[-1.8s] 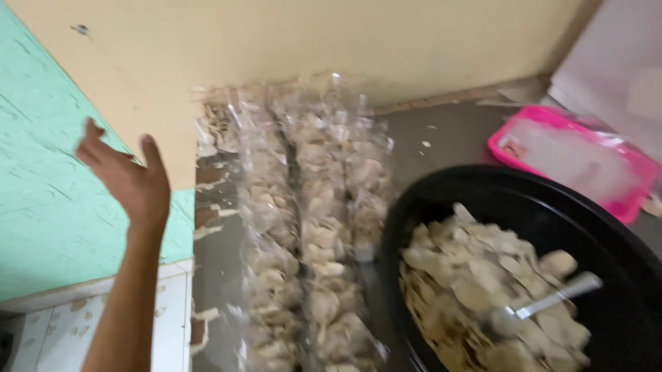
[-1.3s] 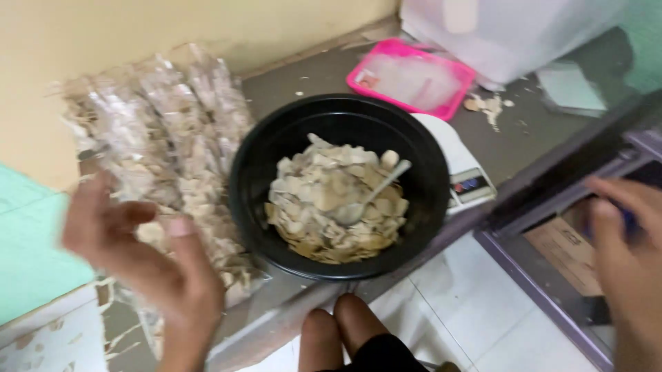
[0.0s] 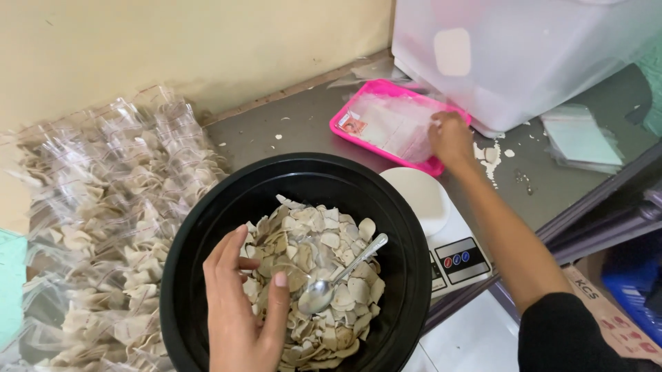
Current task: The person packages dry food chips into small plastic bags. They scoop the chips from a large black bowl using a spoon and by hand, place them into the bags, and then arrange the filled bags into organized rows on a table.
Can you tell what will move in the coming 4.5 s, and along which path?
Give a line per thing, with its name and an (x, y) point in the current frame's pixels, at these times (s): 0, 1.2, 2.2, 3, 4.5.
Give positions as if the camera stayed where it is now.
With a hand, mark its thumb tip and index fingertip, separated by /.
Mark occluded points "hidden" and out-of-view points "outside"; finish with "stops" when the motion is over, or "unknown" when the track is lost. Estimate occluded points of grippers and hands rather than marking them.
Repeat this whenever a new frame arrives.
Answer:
empty clear plastic zip bag: (412, 132) (222, 191) (223, 187) (236, 213) (212, 193)
left hand: (279, 276)/(246, 228) (209, 200)/(205, 206) (213, 201)/(125, 198) (233, 206)/(227, 214) (233, 215)/(230, 198)
right hand: (434, 127)/(433, 118) (282, 156)/(273, 155) (257, 191)/(261, 184) (244, 200)/(237, 201) (246, 202)/(260, 208)

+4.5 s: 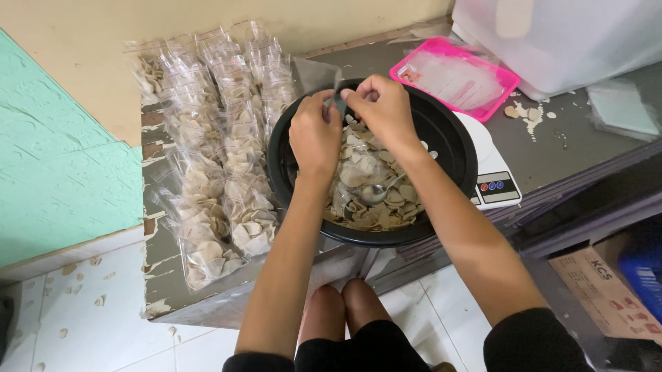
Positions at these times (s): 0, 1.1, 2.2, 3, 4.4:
empty clear plastic zip bag: (321, 85) (350, 79) (293, 95) (294, 89) (297, 119)
left hand: (331, 107)/(331, 93) (360, 111)/(364, 85) (277, 85)/(284, 70) (285, 83)/(286, 60) (271, 94)/(273, 90)
right hand: (346, 94)/(354, 102) (395, 49)/(348, 62) (338, 100)/(317, 94) (329, 105)/(304, 91) (399, 168)/(392, 175)

